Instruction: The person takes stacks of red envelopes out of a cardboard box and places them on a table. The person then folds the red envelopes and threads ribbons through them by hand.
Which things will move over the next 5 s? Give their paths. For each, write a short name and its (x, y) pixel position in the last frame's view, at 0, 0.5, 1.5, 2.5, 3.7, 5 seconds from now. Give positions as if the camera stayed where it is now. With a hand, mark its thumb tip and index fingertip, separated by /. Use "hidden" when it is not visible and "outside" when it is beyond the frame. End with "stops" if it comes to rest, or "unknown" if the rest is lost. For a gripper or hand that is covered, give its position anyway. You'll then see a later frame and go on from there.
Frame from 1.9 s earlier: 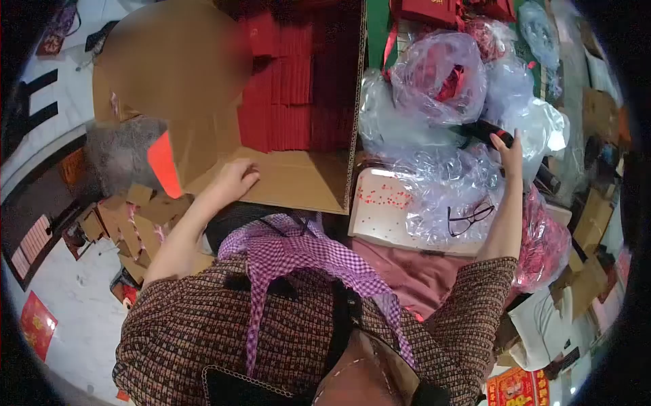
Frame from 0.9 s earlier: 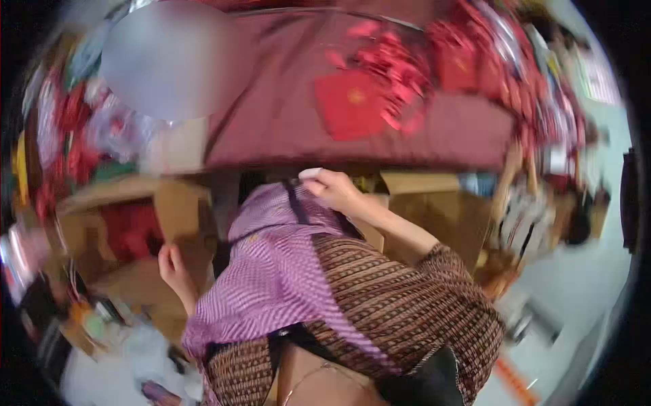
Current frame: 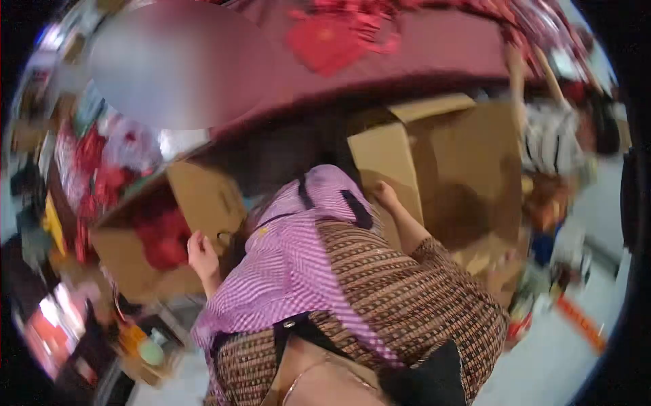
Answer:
thick stack of red envelopes: hidden hidden (186, 244) (214, 227) stops
left hand: (204, 237)/(199, 231) (210, 284)/(205, 282) (161, 248)/(163, 246) (206, 239)/(207, 238) (201, 233)/(206, 239) (207, 235)/(207, 239)
right hand: (372, 190)/(373, 184) (358, 151)/(363, 150) (176, 217)/(177, 215) (213, 218)/(216, 220) (209, 225)/(212, 231) (208, 212)/(210, 214)

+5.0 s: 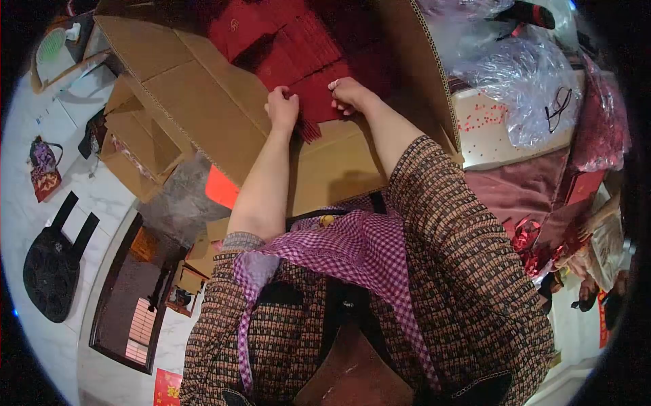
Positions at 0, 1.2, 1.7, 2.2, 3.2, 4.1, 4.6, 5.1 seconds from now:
thick stack of red envelopes: (313, 107) (315, 107) (314, 115) (306, 116) (459, 336) (556, 269) (557, 281) (559, 243)
left hand: (294, 96)/(284, 90) (302, 93)/(282, 88) (302, 95)/(274, 90) (283, 102)/(271, 94) (399, 296)/(408, 245) (564, 286)/(564, 270) (549, 304)/(561, 285) (553, 249)/(563, 228)
right hand: (335, 96)/(327, 91) (320, 97)/(330, 88) (321, 122)/(312, 113) (318, 98)/(325, 97) (493, 261)/(502, 215) (559, 246)/(564, 230) (563, 254)/(573, 246) (555, 229)/(557, 206)

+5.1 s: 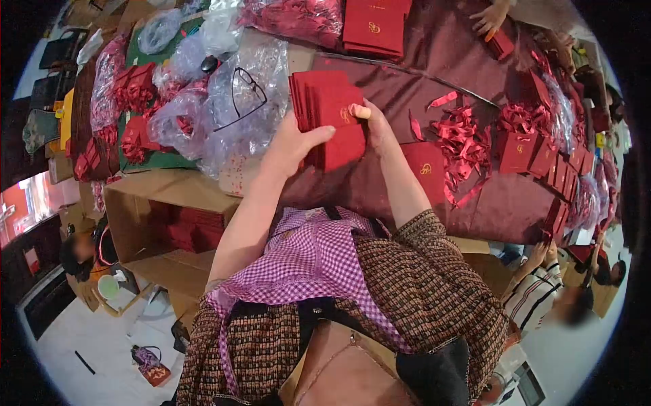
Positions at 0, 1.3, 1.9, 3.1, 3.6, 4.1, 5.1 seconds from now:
thick stack of red envelopes: (328, 118) (335, 115) (333, 132) (337, 79) (344, 88) stops
left hand: (331, 132)/(321, 106) (322, 130)/(315, 103) (324, 151)/(319, 123) (330, 76)/(312, 63) (333, 84)/(322, 61) (332, 84)/(319, 62) (384, 168)/(382, 153)
right hand: (354, 105)/(342, 94) (362, 142)/(376, 113) (351, 157)/(360, 130) (355, 75)/(373, 67) (359, 80)/(371, 76) (378, 46)/(375, 48) (430, 182)/(449, 179)

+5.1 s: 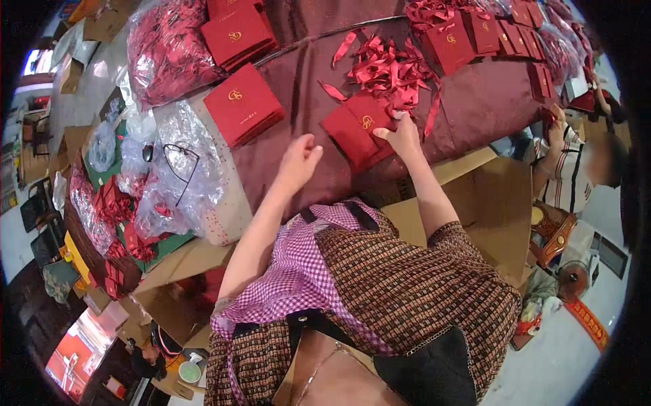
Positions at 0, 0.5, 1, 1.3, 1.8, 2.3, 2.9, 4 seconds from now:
thin stack of red envelopes: (360, 130) (349, 144) (310, 169) (308, 172) (289, 166) (266, 183) (244, 199) (187, 396)
left hand: (317, 148)/(310, 136) (337, 146)/(331, 134) (296, 156)/(303, 151) (294, 157)/(299, 152) (279, 156)/(289, 152) (256, 171)/(260, 165) (224, 184)/(225, 176) (201, 348)/(190, 342)
right hand: (378, 130)/(397, 114) (358, 146)/(370, 132) (338, 166)/(333, 157) (396, 95)/(405, 71) (347, 162)/(338, 139) (351, 134)/(342, 126) (305, 169)/(300, 154) (190, 334)/(182, 322)

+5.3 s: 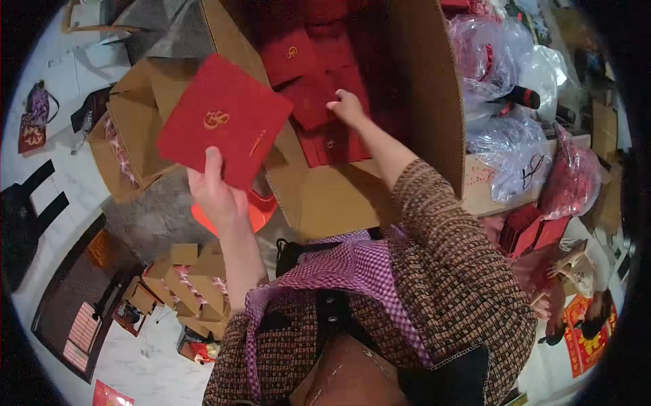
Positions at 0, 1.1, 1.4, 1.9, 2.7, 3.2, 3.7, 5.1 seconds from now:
thin stack of red envelopes: (224, 122) (307, 122) (311, 124) (303, 146) (314, 129) (335, 137) (299, 122) (226, 144)
small bundle of red envelopes: (313, 99) (367, 103) (349, 116) (343, 123) (437, 113) (454, 112) (306, 117) hidden
left hand: (212, 148)/(198, 132) (289, 136)/(291, 124) (307, 135)/(309, 125) (300, 141)/(309, 136) (289, 141)/(295, 133) (314, 171)/(317, 152) (290, 155)/(280, 140) (213, 171)/(200, 153)
right hand: (328, 103)/(337, 94) (377, 96)/(359, 81) (371, 105)/(355, 92) (368, 108)/(360, 93) (413, 81)/(402, 81) (418, 89)/(412, 87) (322, 151)/(319, 149) (342, 106)/(349, 104)

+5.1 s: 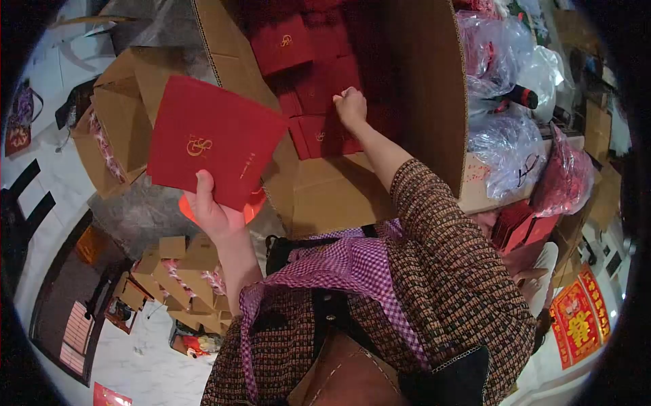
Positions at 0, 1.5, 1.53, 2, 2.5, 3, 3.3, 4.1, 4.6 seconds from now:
thin stack of red envelopes: (216, 142) (238, 140) (248, 137) (229, 186) (218, 183) (237, 178) (233, 177) (242, 178) (249, 178)
few red envelopes: (323, 87) (328, 68) (328, 72) (239, 182) hidden hidden hidden hidden hidden
left hand: (202, 173)/(187, 153) (223, 169)/(243, 145) (227, 166)/(249, 141) (229, 185)/(248, 157) (224, 188)/(237, 166) (216, 188)/(232, 174) (212, 192)/(223, 171) (215, 198)/(221, 168) (219, 198)/(222, 169)
right hand: (336, 97)/(343, 96) (356, 109)/(363, 97) (353, 118)/(359, 103) (300, 234)/(295, 223) (309, 243)/(299, 220) (343, 99)/(358, 96) (334, 98)/(353, 95) (326, 95)/(332, 90) (300, 100)/(315, 93)

